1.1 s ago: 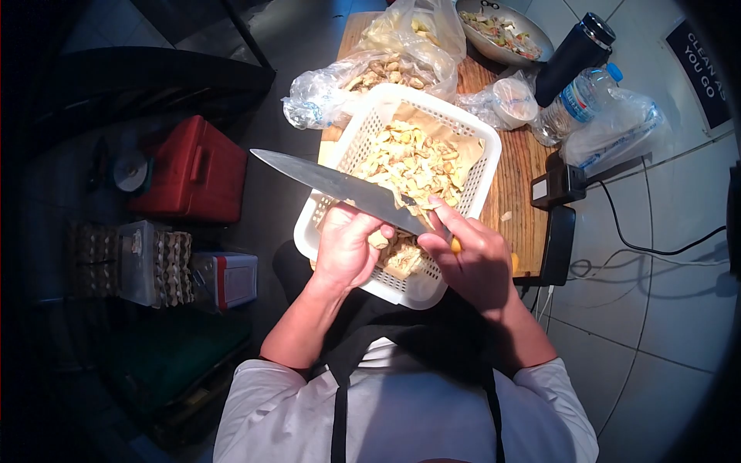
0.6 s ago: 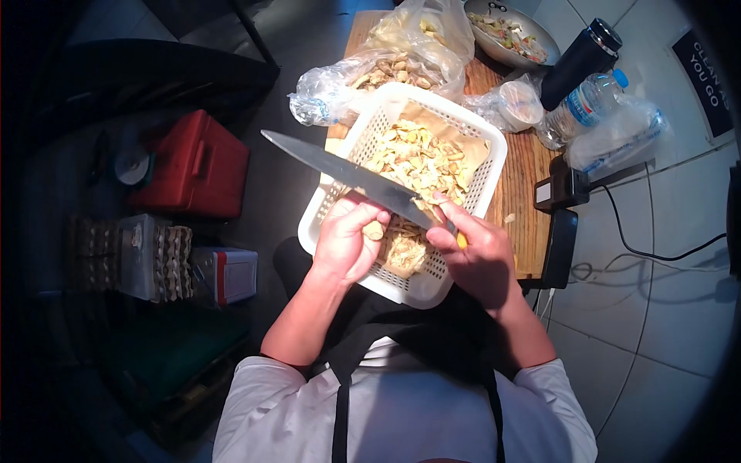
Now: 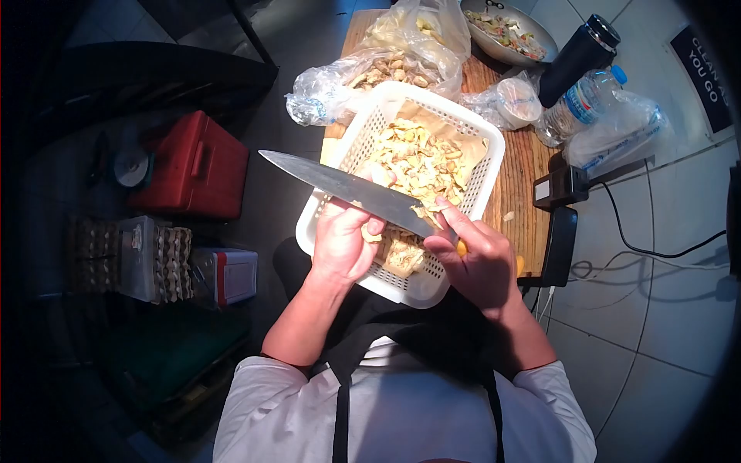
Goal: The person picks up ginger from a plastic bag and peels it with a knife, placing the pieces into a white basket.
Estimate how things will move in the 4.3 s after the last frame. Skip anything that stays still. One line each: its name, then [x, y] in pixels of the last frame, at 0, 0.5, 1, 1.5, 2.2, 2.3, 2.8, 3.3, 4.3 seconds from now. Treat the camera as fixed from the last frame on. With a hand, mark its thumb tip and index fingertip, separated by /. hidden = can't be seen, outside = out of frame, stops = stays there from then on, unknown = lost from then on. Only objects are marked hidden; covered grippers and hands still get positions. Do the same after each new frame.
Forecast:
large kitchen knife with yellow handle: [370, 197] [377, 179] [375, 200] [373, 186] [368, 200] [365, 198] [408, 163] [492, 120] [387, 144]
small peeled ginger piece: [370, 233] [383, 244] [372, 232] [384, 248] [380, 243] [382, 244] [364, 186] hidden hidden
left hand: [374, 199]/[379, 171] [385, 203]/[396, 200] [370, 188]/[375, 165] [387, 206]/[399, 201] [390, 207]/[395, 202] [391, 208]/[395, 208] [362, 189]/[360, 184] [422, 45]/[423, 56] [339, 175]/[351, 157]
right hand: [425, 245]/[443, 203] [428, 230]/[444, 192] [428, 245]/[446, 207] [429, 236]/[445, 195] [425, 246]/[442, 204] [424, 246]/[441, 203] [464, 219]/[471, 192] [520, 205]/[522, 188] [449, 215]/[455, 183]

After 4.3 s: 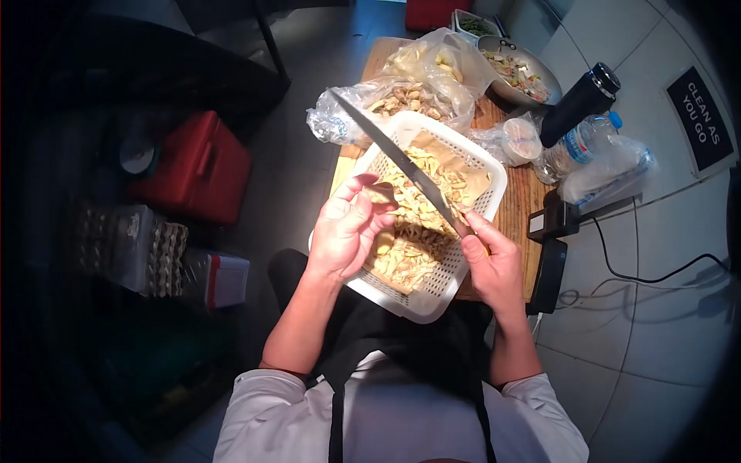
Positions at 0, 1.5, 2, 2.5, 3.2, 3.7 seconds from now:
large kitchen knife with yellow handle: [409, 169] [371, 225] [371, 225] [371, 234] [373, 224] [372, 224]
brown-skinned ginger piece: [380, 194] [396, 215] [387, 211] [386, 215] [394, 215] [388, 212]
left hand: [364, 192]/[375, 176] [390, 238]/[390, 211] [387, 231]/[384, 200] [387, 234]/[380, 198] [394, 236]/[397, 209] [382, 225]/[378, 193]
right hand: [459, 237]/[464, 210] [422, 267]/[438, 235] [430, 270]/[441, 239] [426, 276]/[440, 241] [427, 268]/[443, 233] [428, 270]/[440, 239]

